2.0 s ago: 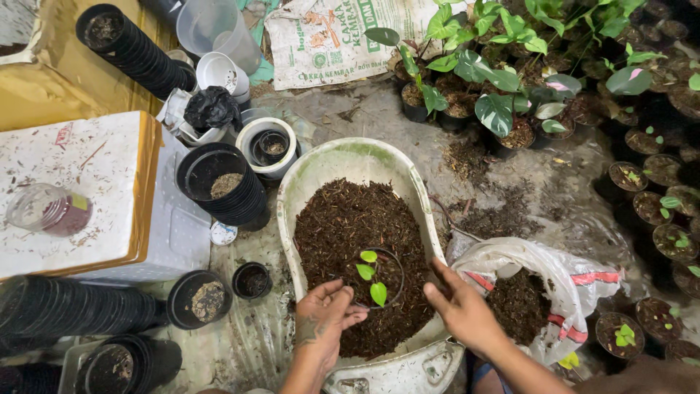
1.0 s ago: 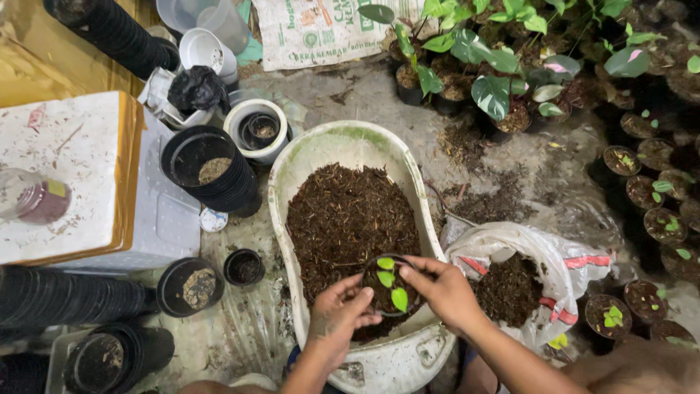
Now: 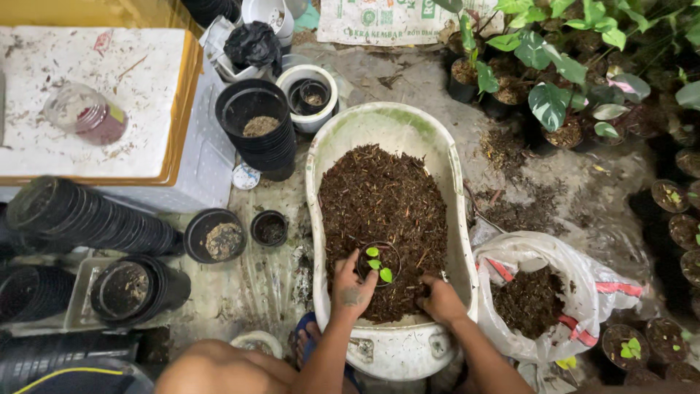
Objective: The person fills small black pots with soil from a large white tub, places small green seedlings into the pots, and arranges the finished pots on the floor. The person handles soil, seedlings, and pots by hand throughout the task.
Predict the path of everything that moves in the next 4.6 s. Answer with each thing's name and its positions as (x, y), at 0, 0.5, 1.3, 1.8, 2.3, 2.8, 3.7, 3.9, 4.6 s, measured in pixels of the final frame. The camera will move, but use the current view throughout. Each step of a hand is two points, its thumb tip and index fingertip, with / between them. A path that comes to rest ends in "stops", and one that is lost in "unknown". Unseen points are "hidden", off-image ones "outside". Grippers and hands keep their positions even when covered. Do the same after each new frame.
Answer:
small black pot with three-leaf seedling: (377, 264) (382, 264) (383, 263) (388, 262) (381, 249) (385, 266) (356, 243) (329, 231) (314, 229)
left hand: (375, 274)/(357, 251) (386, 264)/(367, 248) (388, 265)/(366, 247) (386, 284)/(365, 247) (373, 264)/(364, 257) (367, 271)/(361, 260) (331, 256)/(326, 249) (305, 248)/(301, 242) (290, 248)/(285, 248)
right hand: (419, 302)/(419, 280) (407, 293)/(409, 273) (401, 278)/(410, 259) (397, 284)/(411, 258) (396, 316)/(411, 256) (426, 244)/(419, 215) (353, 203)/(357, 179) (376, 226)/(362, 206) (331, 219)/(335, 204)

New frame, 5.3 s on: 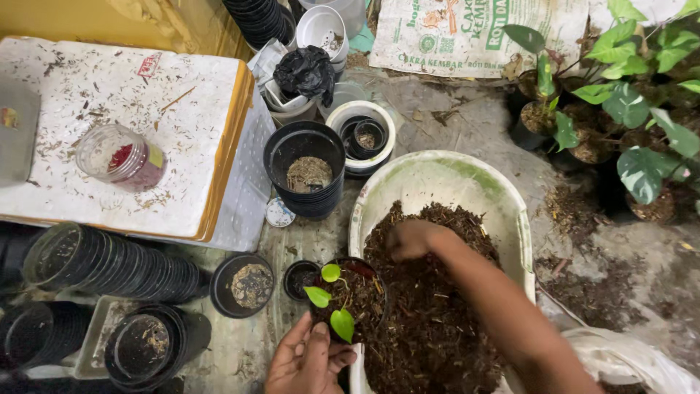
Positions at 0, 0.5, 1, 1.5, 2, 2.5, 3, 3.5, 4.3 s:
small black pot with three-leaf seedling: (348, 298) (342, 291) (349, 293) (362, 300) (382, 294) (396, 297) (397, 301) (445, 339) (463, 351)
left hand: (318, 331)/(311, 317) (313, 325)/(308, 312) (321, 325)/(314, 306) (334, 326)/(326, 309) (358, 312)/(350, 299) (375, 312)/(367, 299) (375, 313)/(366, 301) (421, 330)/(418, 314) (447, 354)/(443, 322)
right hand: (395, 261)/(389, 250) (376, 285)/(369, 267) (429, 356)/(405, 323) outside/(371, 353) (437, 358)/(453, 310) (458, 351)/(464, 330) (433, 328)/(443, 296) (481, 375)/(489, 348) (471, 380)/(477, 350)

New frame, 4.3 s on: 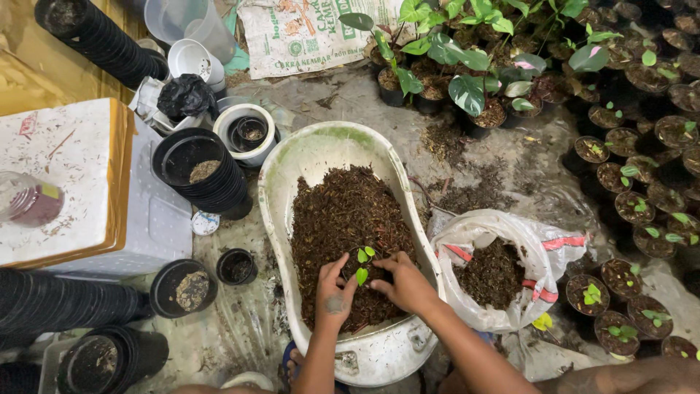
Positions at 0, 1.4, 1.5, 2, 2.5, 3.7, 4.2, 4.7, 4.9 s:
small black pot with three-leaf seedling: (366, 268) (362, 270) (362, 270) (362, 275) (376, 289) (357, 254) (371, 266) (374, 282) (377, 292)
left hand: (357, 276)/(348, 253) (356, 273)/(341, 256) (353, 270)/(341, 262) (359, 266)/(347, 262) (361, 270)/(359, 274) (341, 266)/(335, 258) (348, 264)/(346, 262) (347, 259)/(354, 269) (360, 269)/(358, 275)
right hand: (375, 285)/(375, 262) (383, 264)/(379, 252) (380, 262)/(375, 252) (373, 275)/(373, 251) (388, 267)/(381, 259) (408, 253)/(388, 238) (386, 263)/(383, 248) (386, 271)/(381, 258) (389, 261)/(387, 271)

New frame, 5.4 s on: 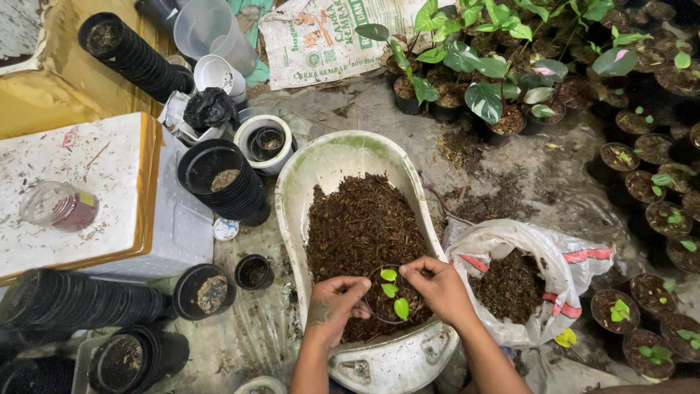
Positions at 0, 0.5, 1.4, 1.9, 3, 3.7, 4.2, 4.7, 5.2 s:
small black pot with three-leaf seedling: (390, 293) (386, 289) (368, 276) (368, 274) (373, 279) (372, 271) (366, 268) (372, 263) (381, 272)
left hand: (366, 282)/(367, 282) (369, 280)/(364, 277) (372, 284)/(350, 265) (364, 280)/(348, 277) (369, 276)/(357, 264) (362, 284)/(346, 276) (359, 282)/(353, 278) (360, 276)/(354, 268) (365, 285)/(359, 268)
right hand: (404, 272)/(403, 274) (404, 273)/(401, 271) (383, 283)/(384, 260) (401, 269)/(404, 259) (388, 300)/(377, 288) (403, 298)/(388, 272) (412, 273)/(412, 254) (400, 283)/(402, 265) (410, 275)/(405, 263)

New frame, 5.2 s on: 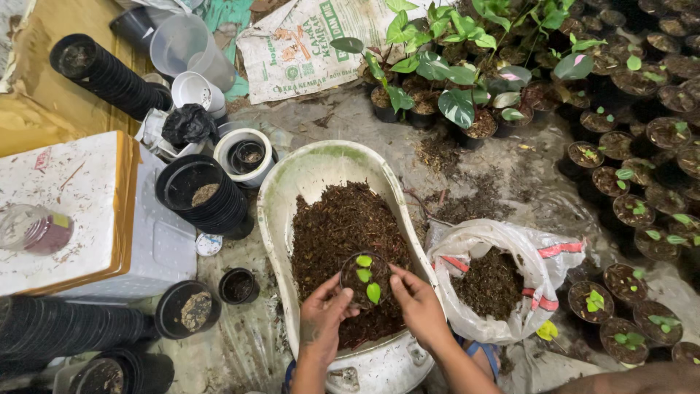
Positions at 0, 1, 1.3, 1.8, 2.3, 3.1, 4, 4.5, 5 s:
small black pot with three-leaf seedling: (365, 279) (376, 305) (380, 311) (377, 316) (377, 301) (372, 296) (361, 271) stops
left hand: (350, 293)/(343, 276) (361, 295)/(352, 287) (363, 294)/(356, 299) (361, 291)/(361, 296) (353, 297)/(353, 289) (364, 294)/(347, 291) (339, 286)/(341, 272) (342, 295)/(334, 275) (349, 296)/(335, 275)
right hand: (393, 280)/(388, 269) (390, 287)/(390, 286) (387, 297)/(384, 285) (391, 297)/(381, 293) (401, 278)/(390, 281) (382, 299)/(387, 274) (405, 284)/(395, 261) (409, 301)/(397, 285) (388, 312)/(384, 301)

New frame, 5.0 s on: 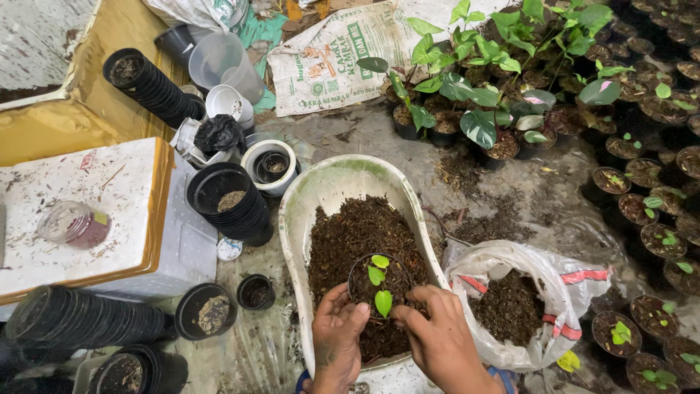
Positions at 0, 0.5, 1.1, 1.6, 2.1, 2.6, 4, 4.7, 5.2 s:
small black pot with three-leaf seedling: (381, 286) (405, 310) (421, 289) (413, 282) (391, 272) (410, 284) outside (630, 392) (630, 392)
left hand: (364, 308)/(350, 286) (385, 325)/(379, 294) (402, 301)/(400, 286) (398, 292)/(396, 287) (380, 286)/(377, 283) (400, 293)/(396, 289) (510, 263)/(500, 253) (516, 286)/(505, 268) (430, 315)/(424, 290)
right hand: (402, 325)/(400, 313) (425, 285)/(414, 274) (448, 278)/(443, 276) (453, 280)/(446, 272) (456, 287)/(450, 287) (447, 294)/(445, 288) outside outside outside

